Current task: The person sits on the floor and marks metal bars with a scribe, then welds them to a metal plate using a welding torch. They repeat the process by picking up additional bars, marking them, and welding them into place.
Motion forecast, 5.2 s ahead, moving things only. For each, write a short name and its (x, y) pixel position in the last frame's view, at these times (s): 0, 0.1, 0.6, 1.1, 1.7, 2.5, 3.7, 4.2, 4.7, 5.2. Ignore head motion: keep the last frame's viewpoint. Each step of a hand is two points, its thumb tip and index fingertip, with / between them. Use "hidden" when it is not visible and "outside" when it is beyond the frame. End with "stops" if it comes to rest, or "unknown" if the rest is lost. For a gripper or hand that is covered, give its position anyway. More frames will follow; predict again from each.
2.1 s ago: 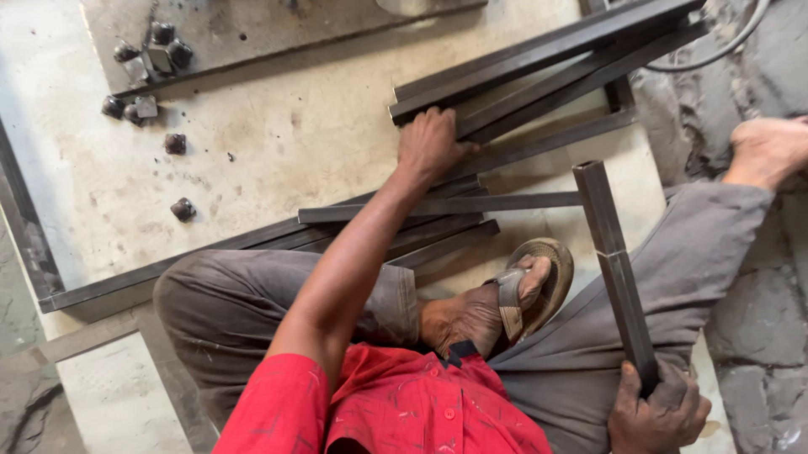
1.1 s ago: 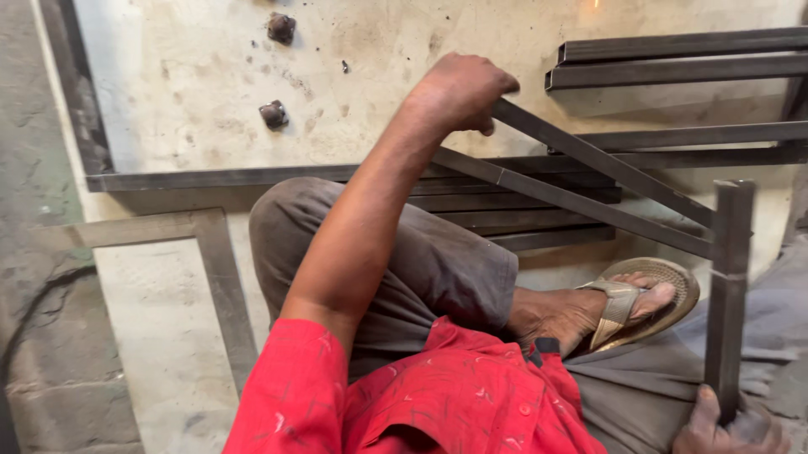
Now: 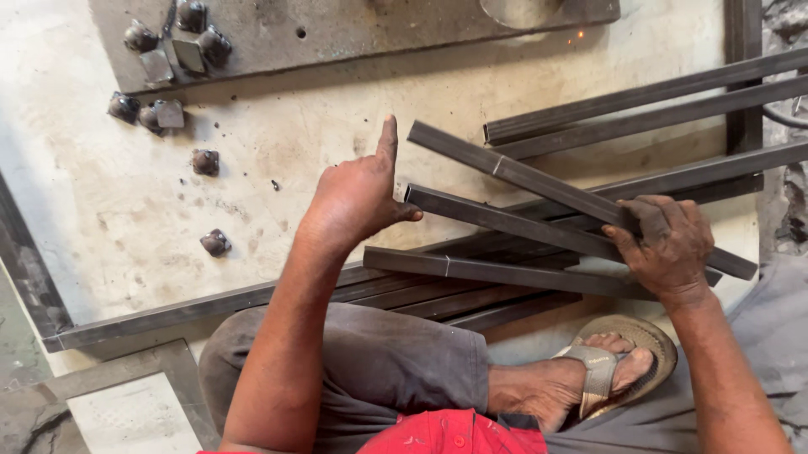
dark square steel tube: (581, 199) (588, 179) outside (497, 141) stops
dark square steel tube: (558, 235) (551, 233) (535, 220) (535, 218) (540, 239) (578, 266) (546, 261) (538, 246) (555, 257) (554, 257)
dark square steel tube with chalk line: (518, 275) (518, 275) (518, 275) (518, 275) (518, 275) (518, 275) (548, 274) (542, 261) (556, 271) (555, 271)
left hand: (415, 222)/(382, 119) (415, 221)/(385, 139) (406, 217)/(400, 166) (408, 217)/(406, 173) (411, 224)/(409, 193) (396, 251)/(395, 224) (397, 271)/(372, 247) (406, 314)/(364, 228) (404, 311)/(372, 232) (401, 306)/(375, 231)
right hand: (604, 222)/(626, 201) (608, 204)/(633, 184) (656, 47)/(668, 25) (642, 45)/outside (594, 280)/(623, 242) (615, 279)/(622, 259) (581, 293)/(601, 254) (576, 274)/(587, 259) (569, 277)/(586, 263) (565, 276)/(584, 263)

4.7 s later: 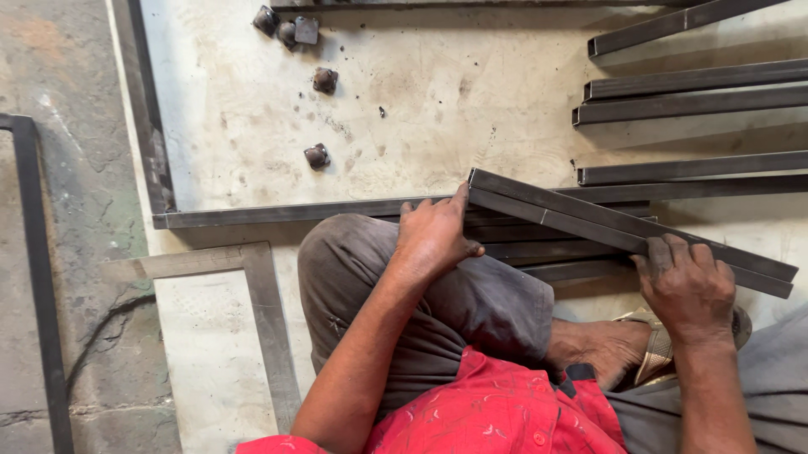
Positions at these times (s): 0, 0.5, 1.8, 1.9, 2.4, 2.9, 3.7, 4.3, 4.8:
dark square steel tube with chalk line: (630, 242) (629, 242) (622, 238) (624, 238) (623, 237) (618, 247) (629, 263) stops
left hand: (479, 256)/(460, 181) (477, 251)/(462, 181) (474, 242)/(463, 178) (474, 242)/(464, 178) (480, 237)/(460, 179) (487, 214)/(471, 146) (504, 234)/(501, 188) (503, 234)/(496, 192) (501, 234)/(494, 192)
right hand: (637, 256)/(658, 243) (633, 255)/(657, 242) (630, 255)/(655, 238) (630, 254)/(655, 239) (627, 255)/(653, 237) (633, 305)/(634, 284) (579, 252)/(575, 241) (556, 214)/(564, 207) (549, 228)/(555, 218)

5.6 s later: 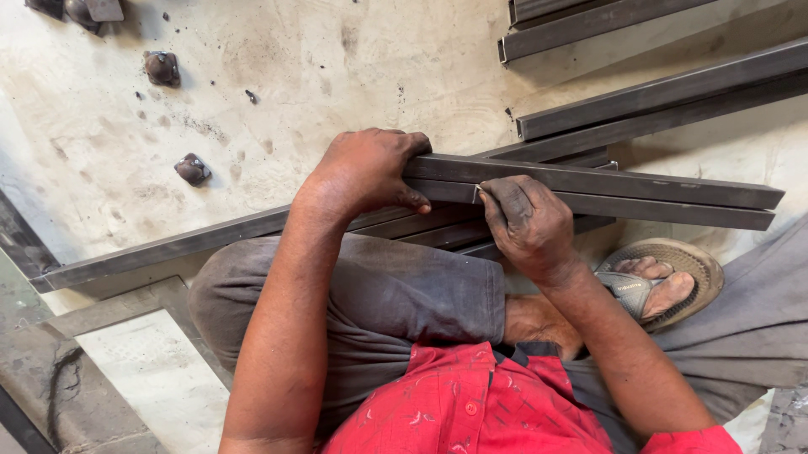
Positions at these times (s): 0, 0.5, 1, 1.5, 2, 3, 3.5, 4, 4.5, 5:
dark square steel tube: (591, 180) (589, 181) (595, 179) (596, 178) (592, 177) (591, 179) (590, 182) (599, 182) (735, 305) (637, 423)
dark square steel tube with chalk line: (586, 204) (584, 204) (589, 202) (591, 200) (587, 201) (586, 201) (584, 203) (594, 204) (647, 297) (647, 297)
small white chalk piece: (478, 188) (478, 190) (490, 182) (481, 182) (476, 185) (477, 169) (482, 162) hidden hidden hidden
left hand: (425, 216)/(413, 157) (424, 217)/(412, 156) (424, 215)/(413, 157) (424, 216)/(411, 155) (423, 216)/(411, 155) (420, 217)/(411, 154) (418, 217)/(417, 155) (432, 196)/(417, 154) (497, 265)/(474, 221) (464, 362)/(477, 344)
right hand: (484, 192)/(487, 184) (484, 198)/(490, 189) (497, 191)/(503, 178) (487, 193)/(491, 183) (482, 194)/(489, 189) (486, 179)/(491, 171) (486, 170)/(496, 165) (544, 141)/(539, 132) (627, 274)/(657, 242) (612, 406)/(625, 393)

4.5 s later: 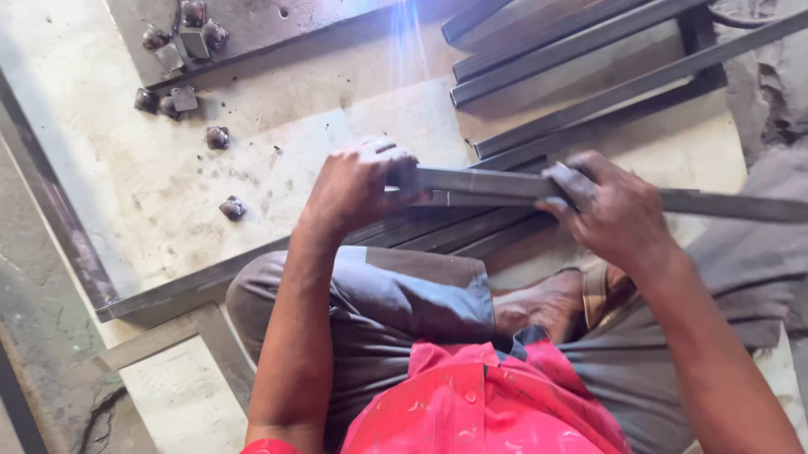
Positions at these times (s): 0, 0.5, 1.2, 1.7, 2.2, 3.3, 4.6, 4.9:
dark square steel tube: (606, 197) (599, 352) (581, 352) (590, 352) stops
small white chalk piece: hidden hidden hidden (534, 340) (507, 322) (499, 326) (499, 329) (504, 315)
left hand: (430, 197)/(410, 170) (439, 322)/(446, 300) (433, 316)/(434, 300) (438, 321)/(434, 298) (444, 325)/(433, 297) (435, 326)/(431, 300) stops
right hand: (540, 206)/(550, 175) (579, 348)/(581, 325) (521, 365)/(514, 347) (541, 351)/(534, 339) (518, 336)/(521, 319) (507, 335)/(510, 323) (507, 345)/(508, 334) (510, 325)/(516, 316)

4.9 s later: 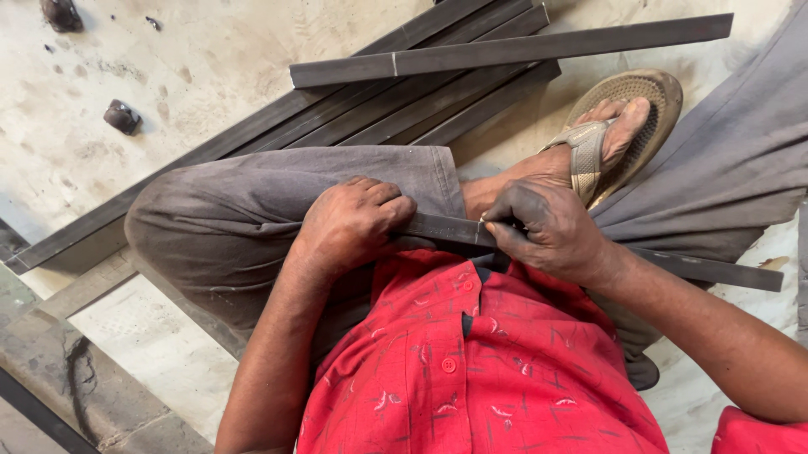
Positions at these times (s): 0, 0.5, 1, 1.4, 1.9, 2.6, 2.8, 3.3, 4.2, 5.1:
small white chalk piece: (482, 221) (479, 240) (481, 221) (483, 237) (497, 222) (483, 229) (482, 228) (484, 226) (481, 221) (478, 220)
left hand: (400, 242)/(401, 213) (400, 243)/(401, 214) (403, 231)/(396, 216) (422, 246)/(398, 212) (423, 251)/(400, 211) (404, 227)/(405, 201) (408, 236)/(405, 201) (409, 238)/(403, 204) (409, 243)/(396, 211) (400, 231)/(394, 212)
right hand: (491, 231)/(497, 220) (488, 257)/(486, 243) (490, 229)/(496, 221) (498, 250)/(495, 239) (509, 231)/(515, 216) (491, 242)/(493, 229) (489, 243)/(489, 230) (491, 241)/(495, 227) (489, 231)/(501, 220) (487, 232)/(492, 221)

